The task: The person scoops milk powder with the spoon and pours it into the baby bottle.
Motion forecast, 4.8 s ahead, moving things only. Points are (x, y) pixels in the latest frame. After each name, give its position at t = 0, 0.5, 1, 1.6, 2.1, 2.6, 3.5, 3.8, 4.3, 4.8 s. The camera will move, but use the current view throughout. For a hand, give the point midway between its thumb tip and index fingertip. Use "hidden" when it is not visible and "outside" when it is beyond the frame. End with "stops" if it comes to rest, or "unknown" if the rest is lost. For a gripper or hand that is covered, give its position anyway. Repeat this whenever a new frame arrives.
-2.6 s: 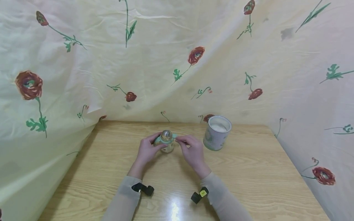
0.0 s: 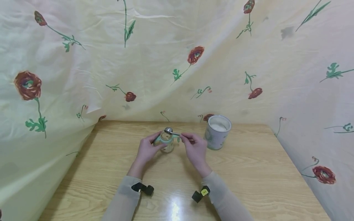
small metal measuring spoon: (176, 134) (177, 133) (189, 126) (217, 122) (226, 125) (226, 123) (225, 126) stops
left hand: (170, 138) (170, 136) (174, 130) (195, 128) (210, 132) (217, 129) (223, 124) stops
right hand: (187, 135) (190, 133) (204, 129) (233, 126) (240, 125) (237, 126) (235, 127) (233, 127) stops

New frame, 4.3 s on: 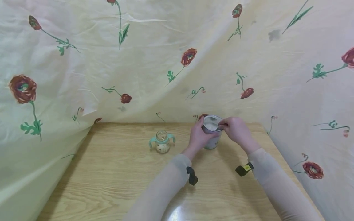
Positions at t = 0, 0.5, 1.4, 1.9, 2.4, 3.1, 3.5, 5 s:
right hand: (225, 126) (224, 126) (229, 126) (230, 127) (232, 128) stops

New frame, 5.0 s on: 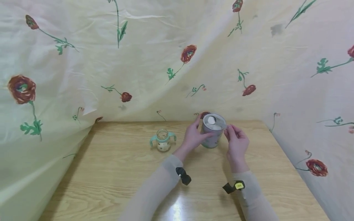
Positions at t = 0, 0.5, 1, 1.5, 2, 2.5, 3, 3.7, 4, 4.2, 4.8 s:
small metal measuring spoon: (218, 124) (219, 123) (216, 123) (204, 124) (182, 126) (172, 130) (170, 133) (169, 136) stops
left hand: (212, 123) (208, 123) (192, 126) (168, 129) (163, 132) (166, 135) (167, 136) stops
right hand: (235, 126) (236, 125) (234, 125) (221, 126) (199, 128) (189, 131) (186, 133) (182, 136) stops

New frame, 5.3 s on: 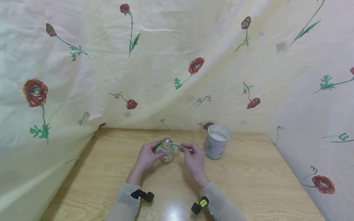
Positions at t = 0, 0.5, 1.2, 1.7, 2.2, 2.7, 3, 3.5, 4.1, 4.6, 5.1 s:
small metal measuring spoon: (174, 144) (174, 144) (174, 144) (174, 144) (174, 144) (176, 142) (181, 138) (205, 129) (225, 134) stops
left hand: (172, 147) (172, 146) (172, 146) (172, 146) (172, 146) (172, 145) (172, 141) (188, 137) (213, 139) (221, 135) (222, 134)
right hand: (187, 146) (187, 147) (187, 147) (186, 145) (186, 145) (190, 143) (196, 139) (220, 132) (238, 134) (236, 134) (234, 136)

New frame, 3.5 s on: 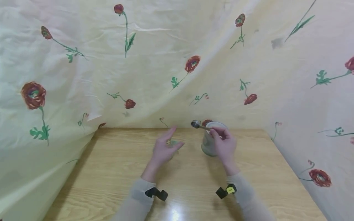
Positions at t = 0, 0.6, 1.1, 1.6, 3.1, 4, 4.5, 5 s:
small metal measuring spoon: (202, 127) (223, 131) (224, 130) (222, 132) (219, 134) (220, 132) (222, 131) (225, 132)
left hand: (186, 135) (211, 137) (219, 132) stops
right hand: (218, 130) (235, 130) (233, 131) (231, 133) (227, 133) (234, 130) (238, 134) (240, 135)

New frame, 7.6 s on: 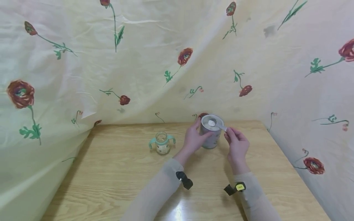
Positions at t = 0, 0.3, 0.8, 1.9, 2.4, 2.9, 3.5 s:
small metal measuring spoon: (218, 126) (218, 126) (213, 125) (172, 133) (168, 133) (167, 135) (167, 137)
left hand: (212, 124) (204, 124) (182, 125) (165, 137) (166, 135) (166, 136) (166, 138)
right hand: (234, 128) (234, 128) (231, 128) (187, 133) (181, 133) (177, 137) (176, 141)

